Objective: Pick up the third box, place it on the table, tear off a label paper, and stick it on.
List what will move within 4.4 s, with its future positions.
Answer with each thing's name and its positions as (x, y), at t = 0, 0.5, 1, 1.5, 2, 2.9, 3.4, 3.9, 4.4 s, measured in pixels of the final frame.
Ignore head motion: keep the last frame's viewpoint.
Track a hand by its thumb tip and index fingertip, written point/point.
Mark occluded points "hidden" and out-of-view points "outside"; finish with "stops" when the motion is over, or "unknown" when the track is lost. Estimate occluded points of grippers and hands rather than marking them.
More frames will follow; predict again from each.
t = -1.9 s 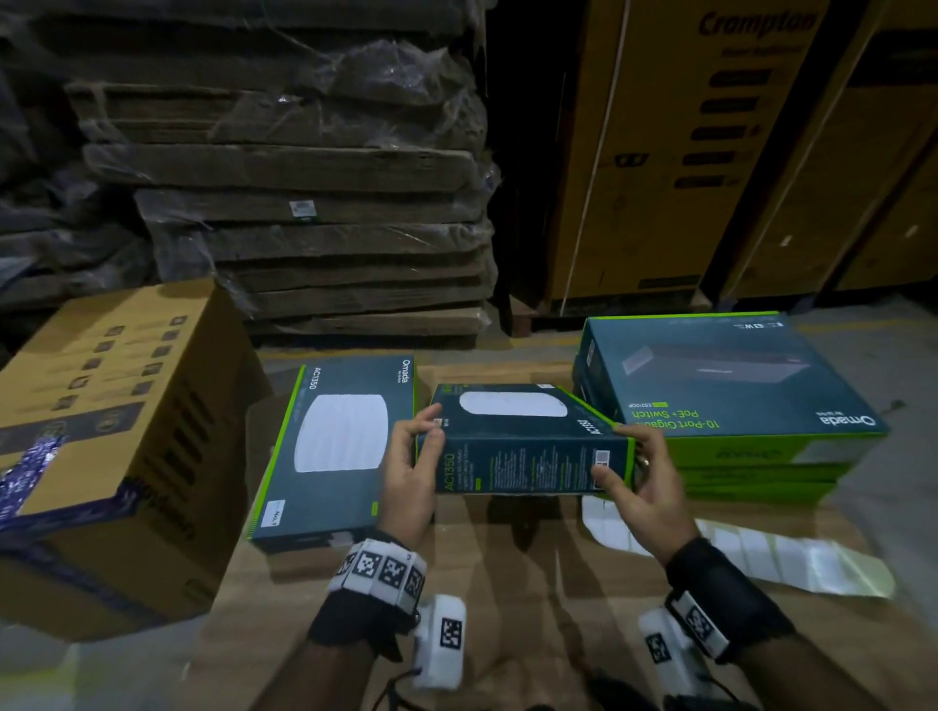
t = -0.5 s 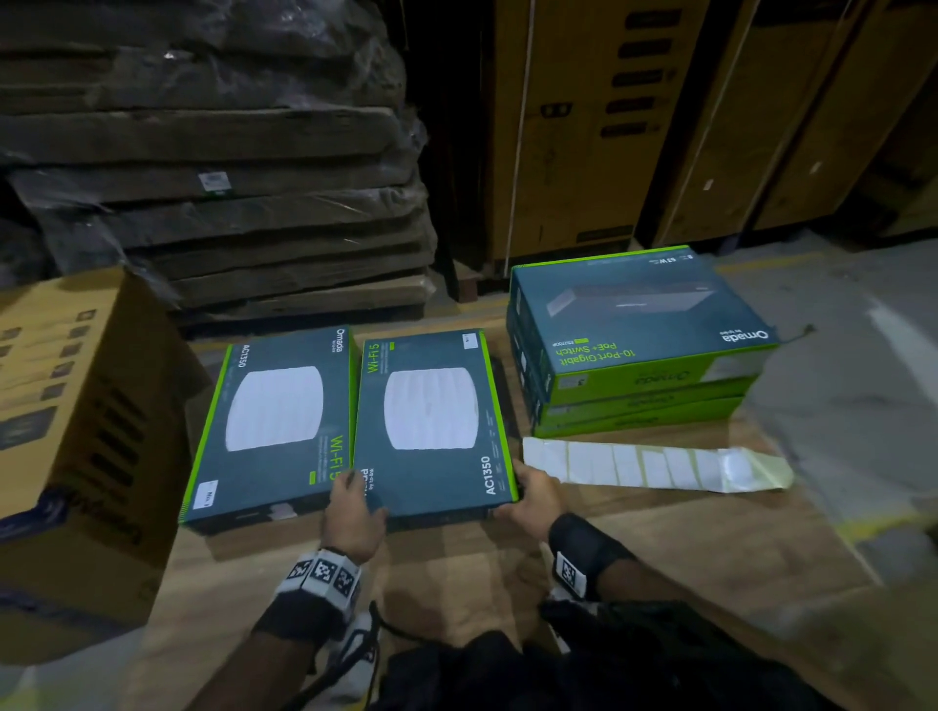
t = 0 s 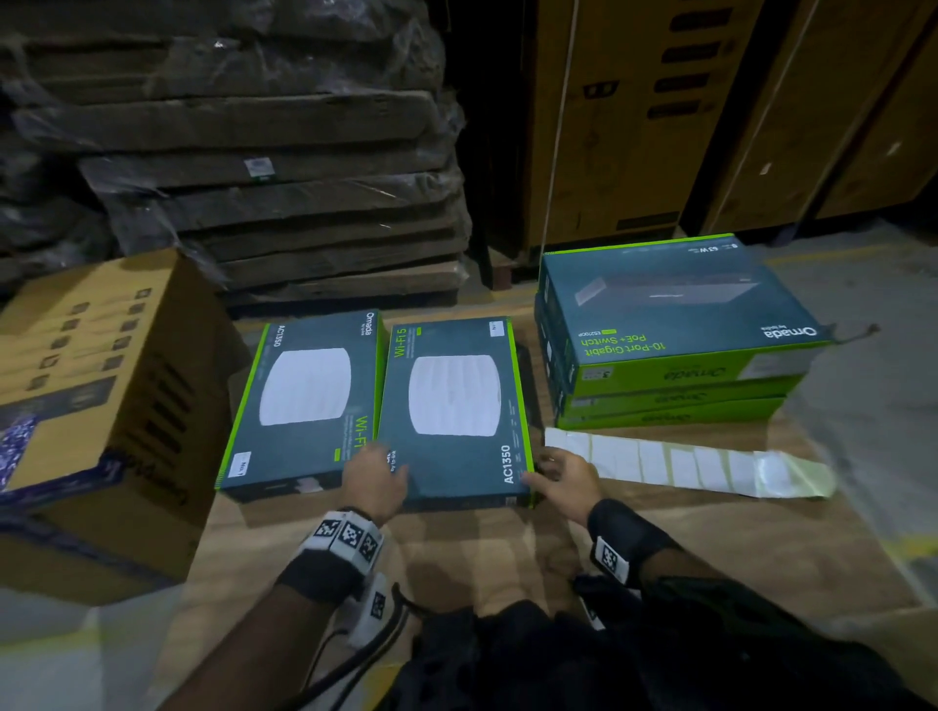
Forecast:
strip of white labels on backing paper: (686, 466) (708, 459) (663, 446) (667, 452) (665, 452) (666, 453) (667, 452) (670, 448) (675, 447)
left hand: (403, 462)/(391, 453) (613, 438)/(615, 426) (742, 465)/(751, 448) (735, 484)/(753, 450) (730, 485)/(752, 457) (724, 490)/(753, 453) (726, 493)/(753, 453) (722, 491)/(747, 452) (727, 490)/(761, 455)
right hand: (520, 478)/(535, 457) (665, 470)/(668, 469) (802, 483)/(791, 457) (764, 462)/(754, 449) (777, 463)/(767, 455) (776, 470)/(772, 469) (761, 478)/(773, 480) (789, 479)/(781, 485) (809, 485)/(789, 480)

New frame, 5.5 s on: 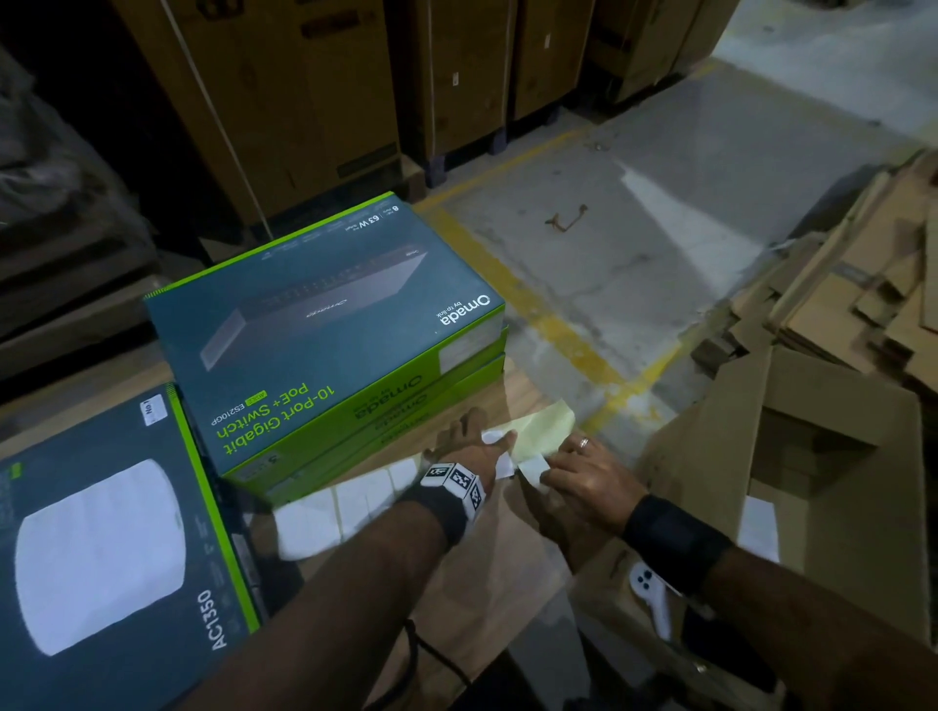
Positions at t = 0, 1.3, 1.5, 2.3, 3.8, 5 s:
teal Omada AC1350 Wi-Fi box: (108, 575) (108, 575) (122, 569) (58, 598) outside outside
white label sticker: (533, 471) (249, 627) (249, 621) (173, 596) outside outside
left hand: (511, 458)/(499, 414) outside outside outside outside outside
right hand: (550, 478)/(546, 482) (245, 632)/(244, 624) (269, 620)/(249, 625) (186, 598)/(173, 605) outside outside

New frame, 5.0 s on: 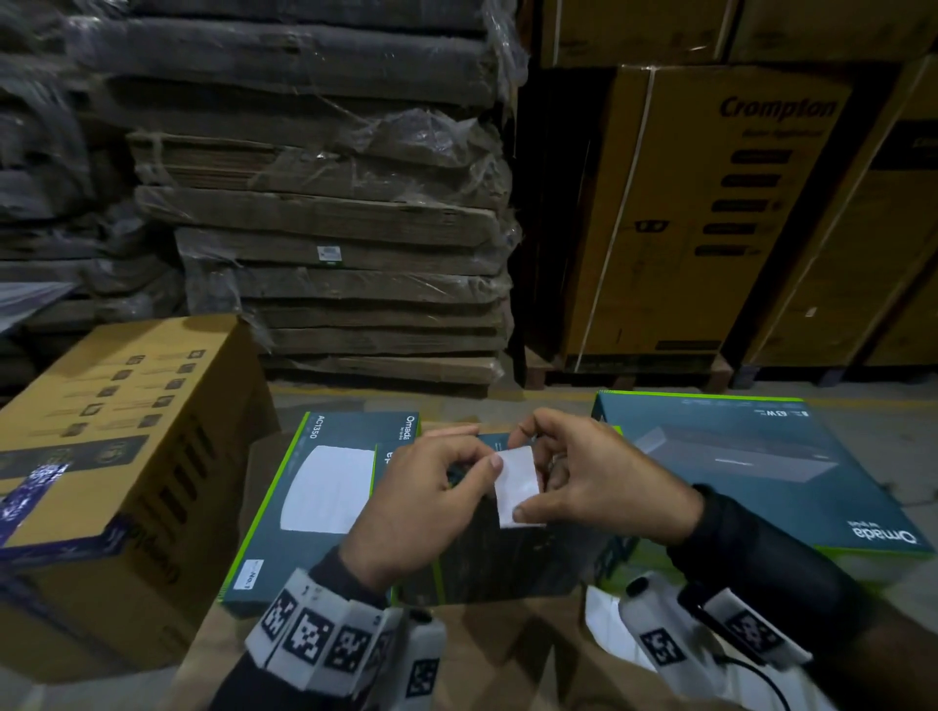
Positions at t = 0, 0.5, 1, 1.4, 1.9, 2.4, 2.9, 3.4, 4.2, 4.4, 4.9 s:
teal Omada AC1350 Wi-Fi box: (491, 537) (495, 527) (498, 527) stops
left hand: (500, 459)/(499, 490) (504, 456)/(493, 483) (505, 455)/(500, 466) (505, 458)/(496, 471) (508, 454)/(497, 470) (506, 459)/(493, 476) (495, 464)/(507, 460) (520, 512)/(505, 468) (504, 523)/(492, 471) (515, 521)/(498, 465) (496, 511)/(492, 454)
right hand: (505, 514)/(505, 445) (503, 502)/(538, 499) (512, 509)/(556, 488) (512, 506)/(562, 489) (511, 504)/(563, 489) (512, 502)/(564, 492) (509, 508)/(561, 508) (506, 516)/(562, 502) (519, 503)/(519, 458) (512, 506)/(510, 451) (523, 501)/(531, 447)

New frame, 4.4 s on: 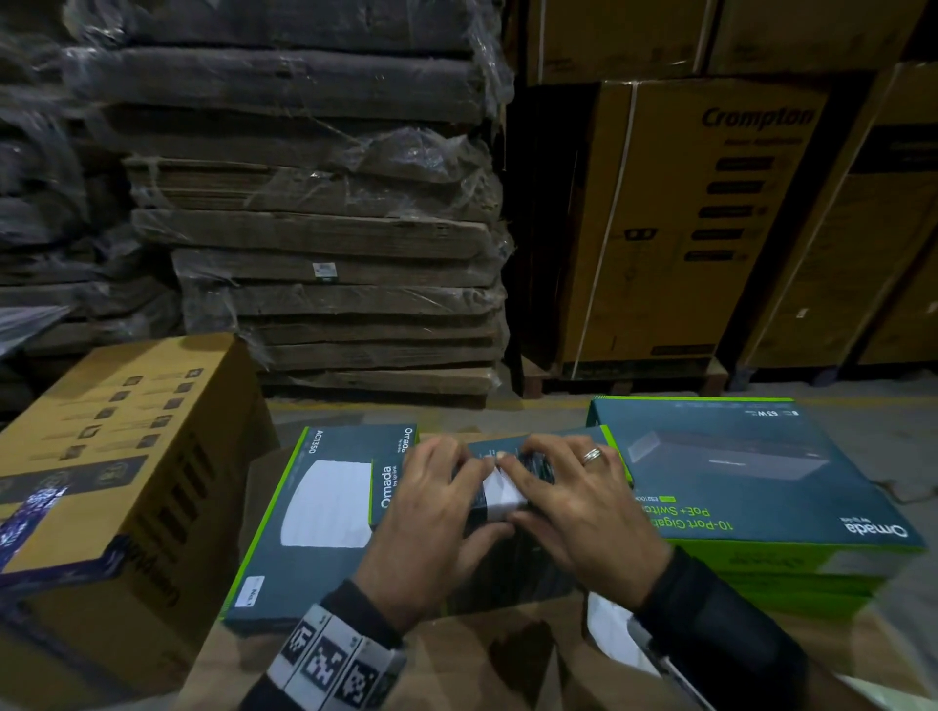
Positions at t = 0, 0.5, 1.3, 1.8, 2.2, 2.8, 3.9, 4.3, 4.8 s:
teal Omada AC1350 Wi-Fi box: (504, 526) (500, 528) (496, 535) (500, 532) (511, 528) (433, 549) (381, 592) (387, 635) (398, 632)
left hand: (512, 526)/(494, 472) (494, 518)/(488, 461) (491, 529)/(491, 473) (493, 521)/(486, 472) (483, 527)/(480, 473) (487, 545)/(479, 423) (281, 645)/(252, 532) (275, 697)/(245, 589) (266, 694)/(246, 590)
right hand: (509, 511)/(505, 458) (520, 506)/(526, 453) (500, 511)/(489, 490) (519, 508)/(501, 469) (556, 518)/(573, 417) (492, 550)/(504, 431) (477, 606)/(468, 513) (463, 632)/(446, 536) (510, 623)/(506, 504)

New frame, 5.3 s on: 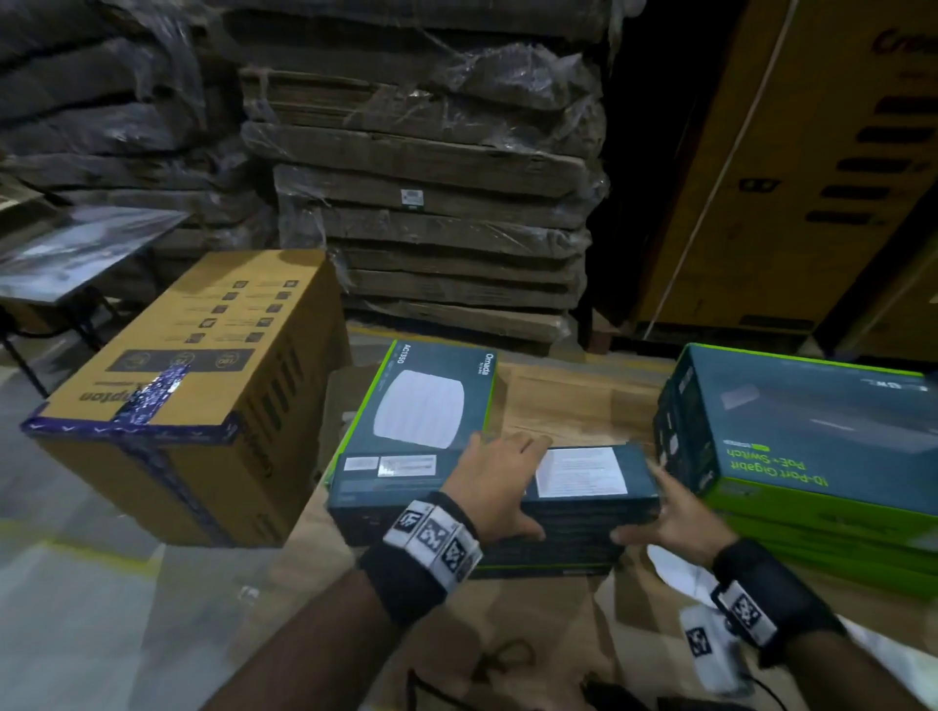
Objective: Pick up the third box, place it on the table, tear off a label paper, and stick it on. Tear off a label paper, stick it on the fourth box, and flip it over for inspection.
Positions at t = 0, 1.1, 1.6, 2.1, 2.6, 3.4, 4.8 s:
teal Omada AC1350 Wi-Fi box: (498, 510) (619, 439) (601, 454) (620, 453) (591, 448) (551, 484) (544, 470)
strip of white labels on backing paper: (696, 582) (696, 582) (696, 582) (696, 582) (696, 582) (696, 582) (843, 633)
left hand: (544, 533)/(546, 439) (583, 461)/(546, 365) (568, 451)/(547, 367) (577, 443)/(562, 364) (526, 477)/(537, 423) (469, 612)/(491, 529) (830, 647)/(842, 638)
right hand: (608, 546)/(618, 461) (727, 463)/(720, 360) (680, 470)/(673, 381) (720, 478)/(729, 391) (671, 507)/(689, 452) (598, 623)/(593, 569) outside

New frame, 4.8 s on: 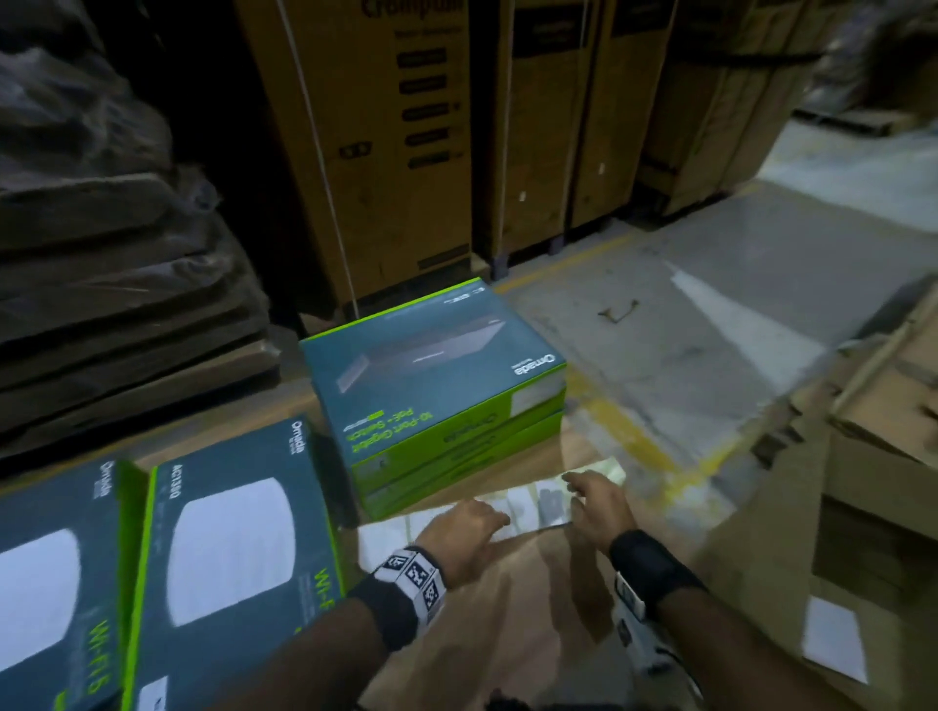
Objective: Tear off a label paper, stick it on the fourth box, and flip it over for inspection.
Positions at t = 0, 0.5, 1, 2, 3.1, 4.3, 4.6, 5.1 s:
strip of white labels on backing paper: (506, 513) (490, 501) (479, 504) (510, 518) (514, 520) (520, 529) stops
white label sticker: (553, 503) (548, 503) (541, 506) (540, 508) (533, 495) (573, 494) (579, 495) (587, 486)
left hand: (496, 536)/(506, 518) (525, 543)/(535, 501) (525, 523)/(531, 489) (530, 526)/(519, 498) (530, 490)/(524, 495) (513, 487)/(510, 485) (514, 487)/(516, 484) (520, 496)/(514, 497)
right hand: (577, 504)/(567, 482) (557, 494)/(554, 485) (553, 500)/(551, 489) (562, 510)/(551, 498) (541, 490)/(541, 506) (595, 499)/(586, 509) (604, 499)/(593, 508) (599, 487)/(592, 500)

